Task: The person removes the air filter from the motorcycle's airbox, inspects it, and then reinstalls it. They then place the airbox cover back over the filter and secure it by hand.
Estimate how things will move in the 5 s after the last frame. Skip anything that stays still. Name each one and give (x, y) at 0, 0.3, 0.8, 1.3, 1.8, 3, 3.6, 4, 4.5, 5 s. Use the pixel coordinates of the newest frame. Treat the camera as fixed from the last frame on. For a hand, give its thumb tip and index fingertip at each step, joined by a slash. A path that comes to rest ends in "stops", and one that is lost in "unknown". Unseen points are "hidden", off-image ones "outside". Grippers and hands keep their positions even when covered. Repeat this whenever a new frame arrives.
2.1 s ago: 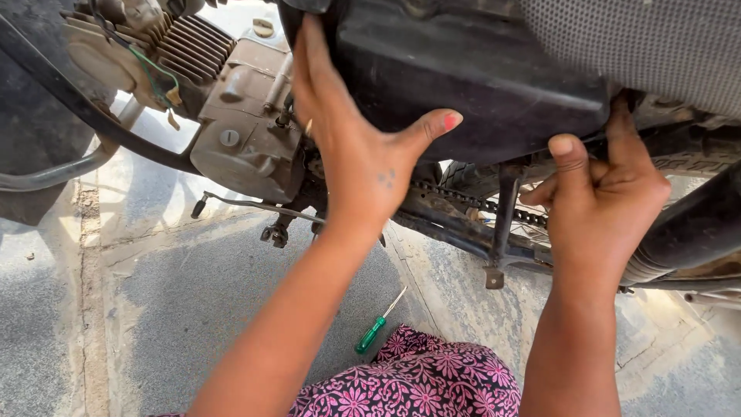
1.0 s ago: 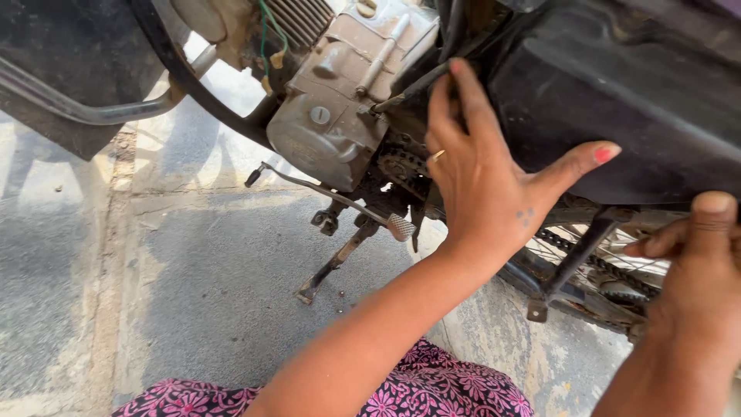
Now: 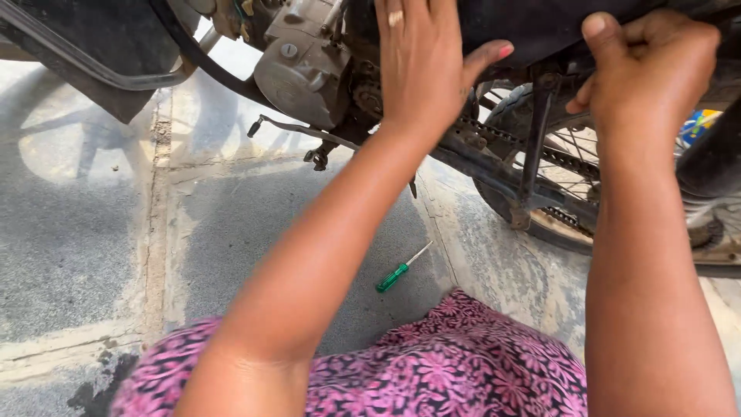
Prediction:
black plastic airbox cover: (538, 17) (532, 24) (496, 11) outside outside (517, 2) (516, 0) (509, 5) (507, 5) outside
right hand: (591, 15)/(605, 52) (502, 135)/(507, 160) (376, 255)/(377, 245) (380, 255)/(380, 247) (411, 236)/(407, 231) outside/(680, 5) (703, 26)/(706, 13) (692, 37)/(690, 25) (696, 57)/(701, 49) (706, 117)/(693, 105)

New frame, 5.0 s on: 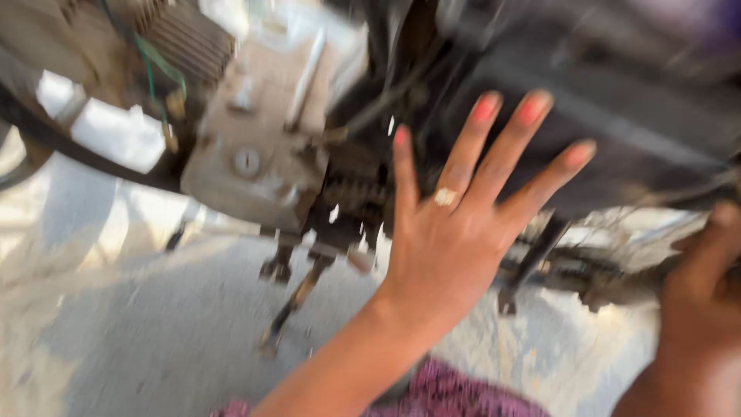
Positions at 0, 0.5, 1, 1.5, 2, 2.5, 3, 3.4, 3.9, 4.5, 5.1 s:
black plastic airbox cover: (591, 133) (517, 132) (512, 136) (585, 134) (560, 119) (543, 113) (546, 106) (547, 89) (542, 83) (541, 82) (531, 82)
small metal screw: hidden hidden hidden hidden (631, 72) (519, 91) (436, 104) (451, 85) (462, 81) hidden hidden
left hand: (467, 195)/(581, 146) (476, 190)/(546, 158) (475, 180)/(548, 152) (461, 191)/(568, 161) (490, 207)/(575, 162) (512, 216)/(563, 167) (514, 226)/(513, 185) (503, 237)/(491, 238) (508, 254)/(504, 252) (503, 250)/(499, 252) (515, 249)/(511, 247)
right hand: (712, 234)/(696, 219) (338, 333)/(340, 321) (320, 344)/(321, 327) (461, 330)/(452, 309) (633, 122)/(637, 109) (635, 106)/(626, 91) (462, 143)/(451, 127) (478, 130)/(470, 121) (485, 122)/(488, 114) (478, 119)/(457, 109) (499, 135)/(491, 115)

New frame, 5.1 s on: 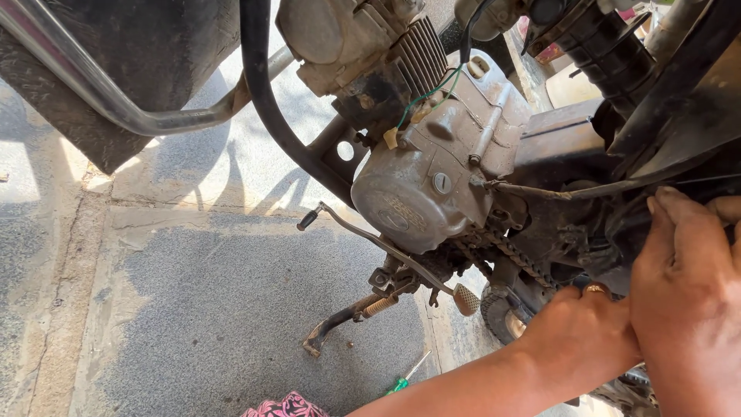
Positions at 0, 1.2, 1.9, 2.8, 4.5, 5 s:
black plastic airbox cover: (683, 208) (673, 216) (669, 213) (676, 230) (649, 244) (649, 232)
left hand: (618, 343)/(613, 340) (615, 342)/(613, 340) (619, 344)/(617, 340) (620, 344)/(623, 338) (614, 320)/(662, 314) (540, 277)/(657, 287)
right hand: (671, 245)/(672, 227) (654, 235)/(670, 225) (666, 229)/(670, 224) (655, 243)/(674, 233) unknown

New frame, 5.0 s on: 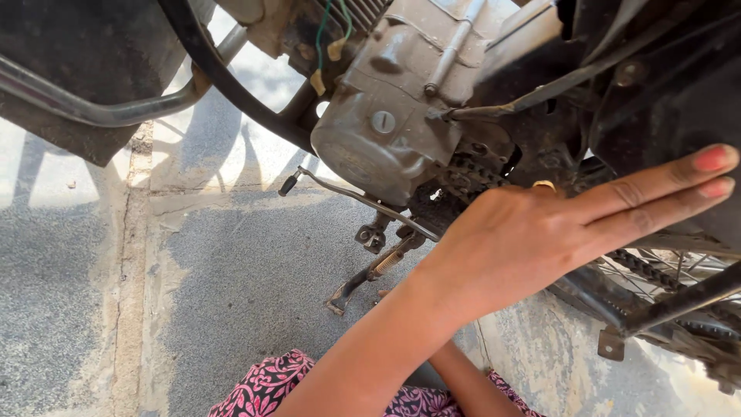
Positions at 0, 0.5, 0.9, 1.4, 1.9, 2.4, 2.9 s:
black plastic airbox cover: (683, 133) outside outside outside (735, 149) outside outside
left hand: (527, 210)/(668, 203) (534, 229)/(690, 184) (544, 235)/(698, 180) (551, 242)/(685, 184) (557, 251)/(668, 195) outside outside
right hand: (358, 372)/(359, 361) (415, 332)/(412, 315) outside outside outside outside outside

